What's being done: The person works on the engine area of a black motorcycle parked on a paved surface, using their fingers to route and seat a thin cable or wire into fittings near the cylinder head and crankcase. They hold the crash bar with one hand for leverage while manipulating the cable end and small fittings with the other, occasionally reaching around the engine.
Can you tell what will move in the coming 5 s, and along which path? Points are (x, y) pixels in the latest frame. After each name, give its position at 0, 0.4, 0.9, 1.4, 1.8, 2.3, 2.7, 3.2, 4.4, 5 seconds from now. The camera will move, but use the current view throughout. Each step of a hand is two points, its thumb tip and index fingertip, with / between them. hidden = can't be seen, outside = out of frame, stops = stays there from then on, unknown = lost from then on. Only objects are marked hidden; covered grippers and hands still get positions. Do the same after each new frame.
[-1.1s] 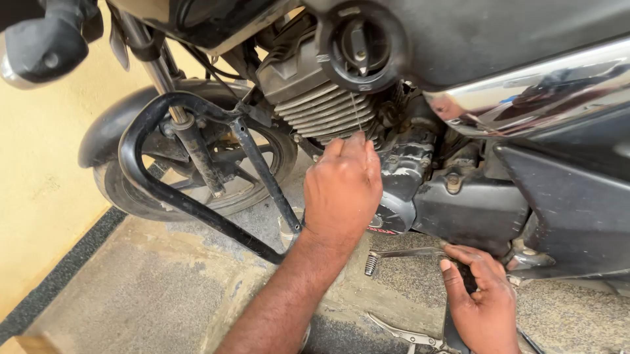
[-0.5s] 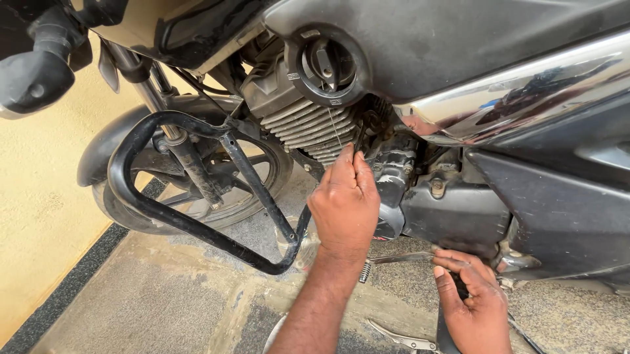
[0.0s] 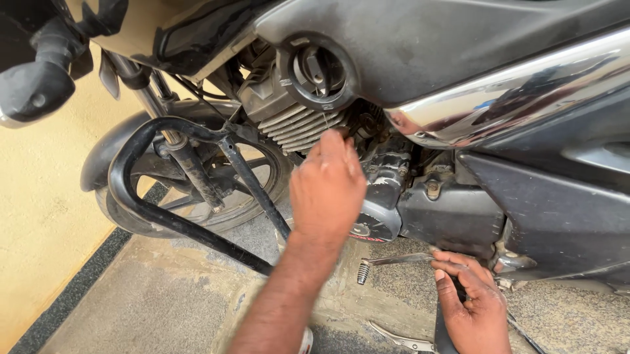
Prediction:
small metal spanner: (367, 165) (378, 179) (391, 196) (405, 199) (361, 186) (226, 116) (218, 106) (220, 142) (359, 151) (365, 144)
thin steel cable: (326, 118) (338, 158) (371, 127) (376, 141) (318, 140) (251, 78) hidden hidden hidden hidden
left hand: (349, 141)/(340, 148) (287, 98)/(278, 108) (387, 219)/(386, 211) (364, 200)/(365, 193) (318, 198)/(329, 193) (220, 130)/(221, 133) (218, 110)/(230, 112) (221, 163)/(238, 164) (369, 163)/(377, 168) (381, 156)/(408, 142)
right hand: (439, 275)/(436, 266) (442, 276)/(438, 266) (445, 280)/(436, 267) (445, 279)/(438, 268) (445, 280)/(439, 272) (451, 281)/(444, 274) (451, 277)/(443, 276) (443, 282)/(436, 275) stops

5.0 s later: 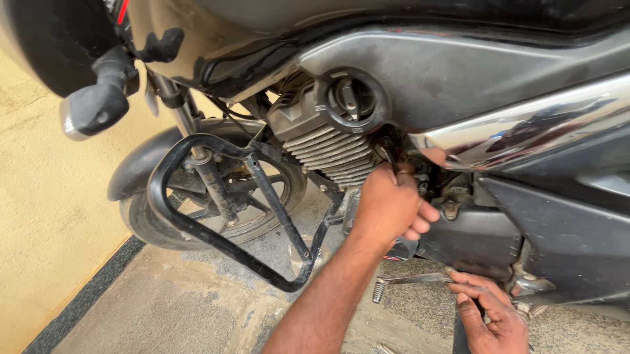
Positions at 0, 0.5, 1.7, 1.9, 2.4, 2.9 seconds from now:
small metal spanner: (390, 162) (385, 163) (383, 161) (372, 165) (372, 154) (361, 140)
left hand: (405, 174)/(431, 162) (393, 174)/(392, 184) (390, 173)/(395, 185) (376, 168)/(379, 180) (377, 155)/(380, 177) (367, 141)/(360, 139)

